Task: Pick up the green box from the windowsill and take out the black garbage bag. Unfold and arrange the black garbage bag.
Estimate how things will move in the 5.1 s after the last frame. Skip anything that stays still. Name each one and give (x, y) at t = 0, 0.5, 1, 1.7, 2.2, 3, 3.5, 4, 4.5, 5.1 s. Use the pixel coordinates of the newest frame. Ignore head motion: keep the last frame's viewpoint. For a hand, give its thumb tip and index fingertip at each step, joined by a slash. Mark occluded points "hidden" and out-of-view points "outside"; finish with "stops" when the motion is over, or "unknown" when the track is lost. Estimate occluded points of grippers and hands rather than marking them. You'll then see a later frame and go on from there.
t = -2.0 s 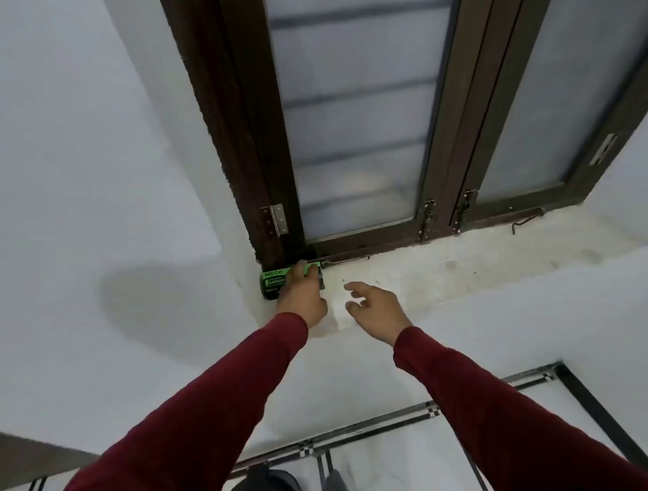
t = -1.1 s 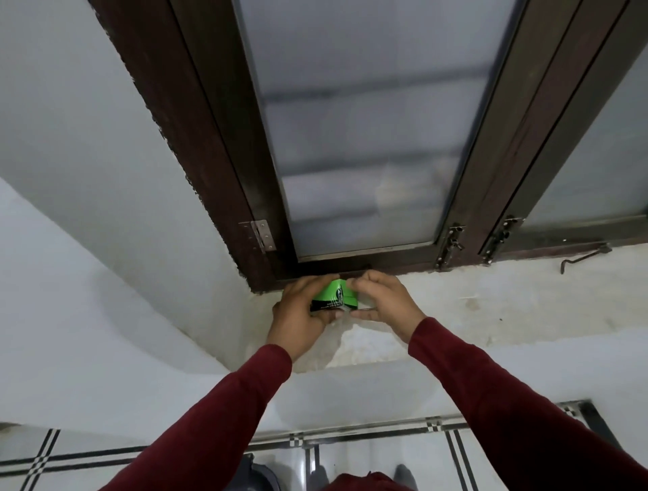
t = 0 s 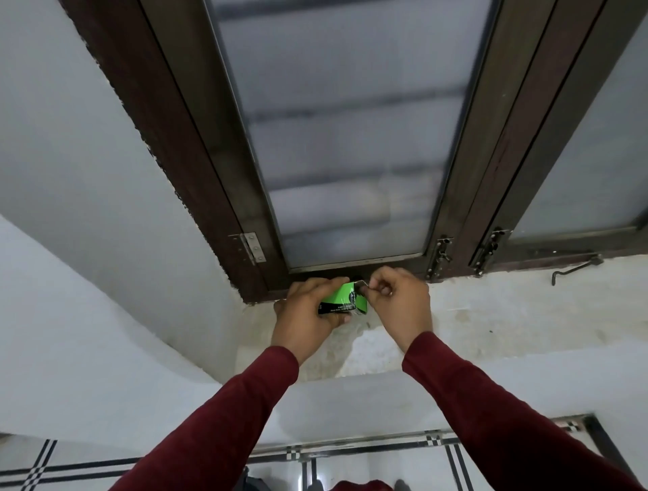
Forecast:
green garbage bag box: (334, 299) (332, 296) (338, 281) (325, 311) (288, 313) stops
roll of black garbage bags: hidden hidden hidden (373, 287) (333, 313) (340, 319) (326, 310) (337, 309) (333, 310) (328, 313)
black garbage bag: hidden hidden hidden hidden (375, 298) (373, 308) (374, 307) (380, 321) (382, 320) (374, 316)
left hand: (351, 314)/(343, 274) (346, 313)/(341, 273) (340, 292)/(358, 265) (339, 305)/(330, 279) (356, 305)/(358, 300) (348, 306)/(362, 297) (345, 311)/(348, 297) (350, 308)/(361, 300) (353, 306)/(363, 303) (344, 300)/(354, 299)
right hand: (365, 291)/(370, 290) (356, 284)/(365, 270) (376, 305)/(356, 282) (374, 292)/(373, 291) (405, 296)/(404, 284) (374, 303)/(369, 299) (414, 301)/(399, 292) (356, 307)/(361, 305) (391, 316)/(366, 302) (377, 301)/(365, 293)

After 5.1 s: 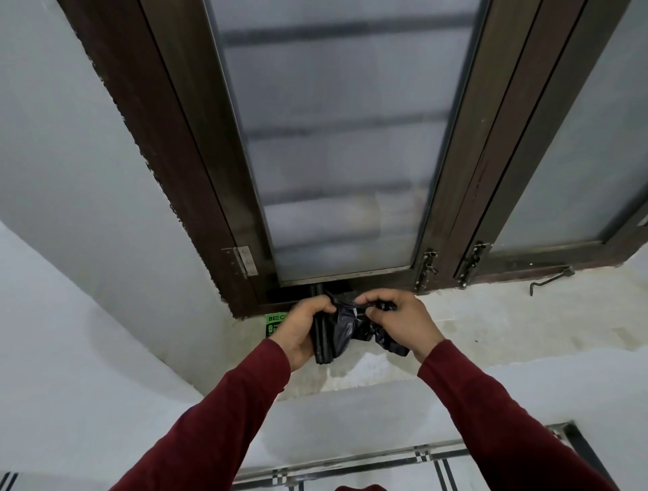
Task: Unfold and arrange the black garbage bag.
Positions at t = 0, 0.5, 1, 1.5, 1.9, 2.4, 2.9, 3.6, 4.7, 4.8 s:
roll of black garbage bags: (321, 325) (322, 326) (331, 328) (318, 307) (334, 301) (341, 309) (329, 328) (343, 319) (383, 311) (385, 313)
black garbage bag: (367, 327) (367, 328) (373, 318) (413, 334) (388, 316) (386, 311) (413, 307) (408, 294) (413, 334) (413, 334)
left hand: (337, 312)/(346, 311) (350, 308)/(348, 304) (360, 318)/(364, 306) (343, 293)/(340, 286) (354, 285)/(354, 286) (357, 294)/(360, 295) (346, 307)/(348, 304) (357, 297)/(348, 293) (368, 301)/(367, 297) (366, 299)/(366, 297)
right hand: (369, 312)/(357, 304) (360, 311)/(362, 304) (366, 305)/(366, 306) (368, 301)/(364, 320) (368, 280)/(364, 281) (377, 293)/(368, 289) (395, 281)/(390, 291) (423, 306)/(413, 297) (397, 314)/(393, 302) (401, 312)/(394, 303)

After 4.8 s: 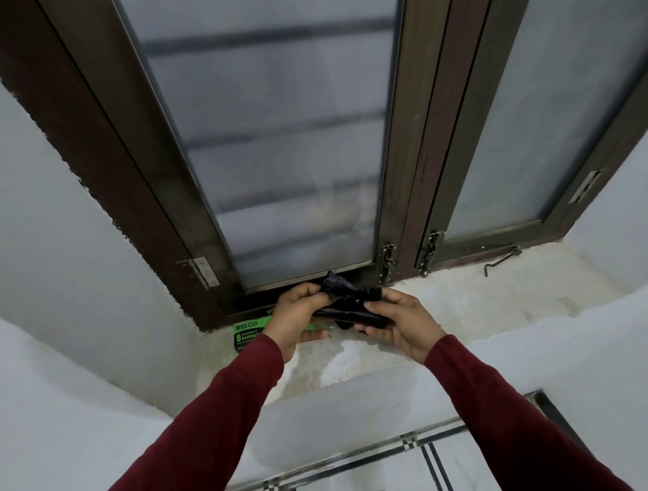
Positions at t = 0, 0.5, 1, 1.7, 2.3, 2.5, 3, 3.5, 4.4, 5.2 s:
green garbage bag box: (256, 333) (256, 333) (256, 333) (256, 333) (256, 333) (267, 336) (282, 320) (263, 326) (261, 320) (268, 321)
roll of black garbage bags: (349, 309) (342, 306) (333, 292) (326, 289) (318, 291) (327, 297) (326, 286) (294, 294) hidden hidden
left hand: (330, 298)/(330, 296) (310, 298)/(325, 289) (323, 294)/(320, 277) (312, 286)/(311, 278) (295, 285)/(294, 282) (297, 318)/(304, 316) (303, 297)/(304, 300) (303, 318)/(291, 283) (280, 303)/(282, 302) (297, 318)/(274, 294)
right hand: (365, 307)/(358, 298) (376, 308)/(373, 304) (349, 304)/(351, 280) (346, 286)/(345, 282) (336, 298)/(335, 283) (350, 297)/(342, 291) (350, 286)/(342, 275) (299, 290)/(283, 288) (306, 288)/(302, 284) (277, 302)/(277, 289)

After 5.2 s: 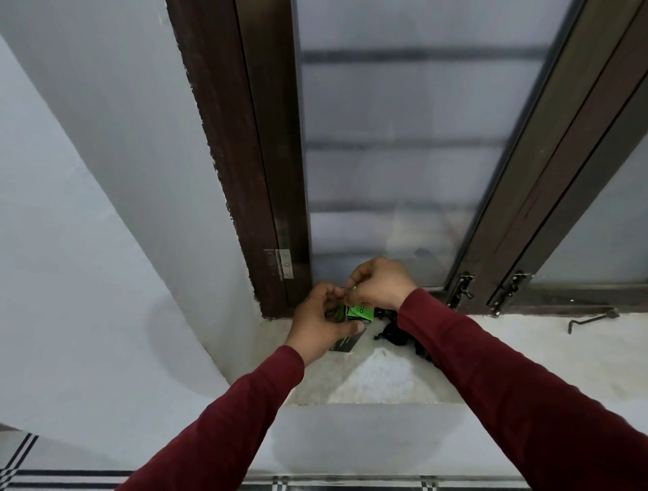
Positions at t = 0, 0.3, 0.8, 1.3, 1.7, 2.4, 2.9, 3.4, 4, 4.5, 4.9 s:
green garbage bag box: (350, 324) (353, 324) (347, 320) (321, 324) (302, 327) (292, 331) stops
black garbage bag: (401, 334) (401, 334) (401, 334) (401, 334) (401, 334) (420, 345) (421, 337) (392, 396) outside outside outside
left hand: (362, 326)/(343, 298) (364, 328)/(343, 300) (364, 337)/(350, 312) (302, 341)/(321, 312) (282, 340)/(297, 308) (408, 358)/(390, 306) (398, 303)/(390, 266) (390, 357)/(391, 356) outside outside outside
right hand: (346, 306)/(348, 293) (350, 301)/(347, 295) (367, 304)/(355, 298) (340, 332)/(346, 318) (343, 332)/(337, 318) (423, 328)/(414, 327) (410, 372)/(407, 354) (390, 373)/(397, 366) outside outside outside

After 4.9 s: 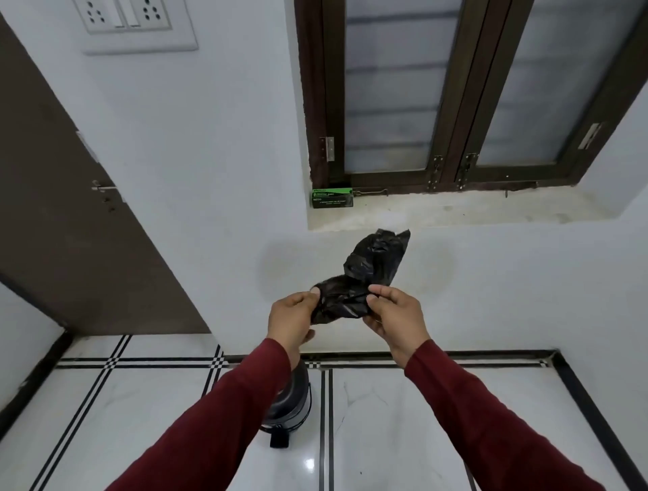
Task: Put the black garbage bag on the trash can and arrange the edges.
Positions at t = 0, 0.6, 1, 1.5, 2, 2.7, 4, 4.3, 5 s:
black garbage bag: (362, 277) (212, 331) (190, 346) (176, 334) (207, 318) (213, 329) (165, 334) (170, 331) (188, 327)
left hand: (319, 289)/(325, 297) (216, 296)/(230, 307) (177, 335)/(183, 326) (141, 314)/(150, 294) (185, 312)/(198, 283) (186, 324)/(212, 301) (133, 338)/(156, 292) (141, 332)/(172, 293) (146, 324)/(178, 315)
right hand: (368, 299)/(367, 290) (199, 331)/(216, 325) (239, 339)/(230, 313) (243, 337)/(215, 331) (256, 310)/(247, 296) (252, 327)/(229, 324) (209, 324)/(210, 314) (220, 322)/(207, 315) (234, 319)/(242, 311)

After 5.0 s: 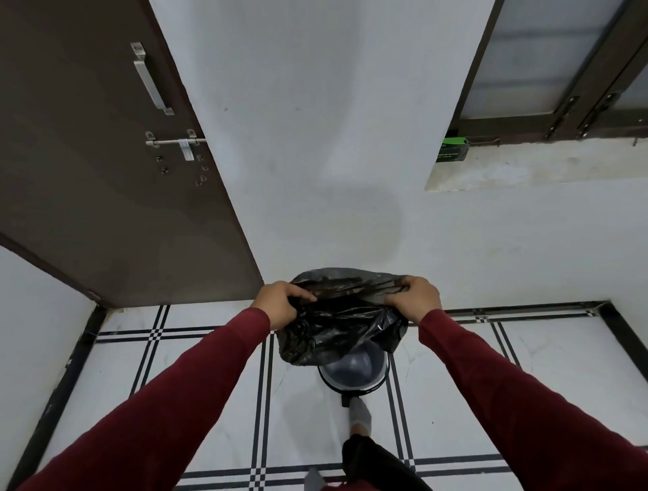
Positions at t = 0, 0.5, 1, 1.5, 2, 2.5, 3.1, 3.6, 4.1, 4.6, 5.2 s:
black garbage bag: (340, 315) (344, 279) (345, 332) (342, 348) (354, 353) (351, 354) (352, 352) (352, 337) (351, 340) (351, 347) (351, 352)
left hand: (282, 313)/(314, 299) (295, 301)/(293, 265) (302, 327)/(296, 308) (332, 360)/(325, 339) (350, 368)/(348, 366) (336, 362)/(336, 359) (337, 352)/(340, 332) (323, 337)/(327, 321) (316, 351)/(324, 331) (327, 366)/(321, 342) (318, 378)/(323, 373)
right hand: (384, 301)/(387, 291) (390, 287)/(397, 260) (381, 312)/(387, 296) (379, 360)/(380, 351) (373, 362)/(374, 366) (368, 357)/(364, 349) (371, 350)/(371, 339) (378, 332)/(375, 317) (386, 342)/(385, 341) (387, 354)/(385, 347) (387, 363)/(385, 362)

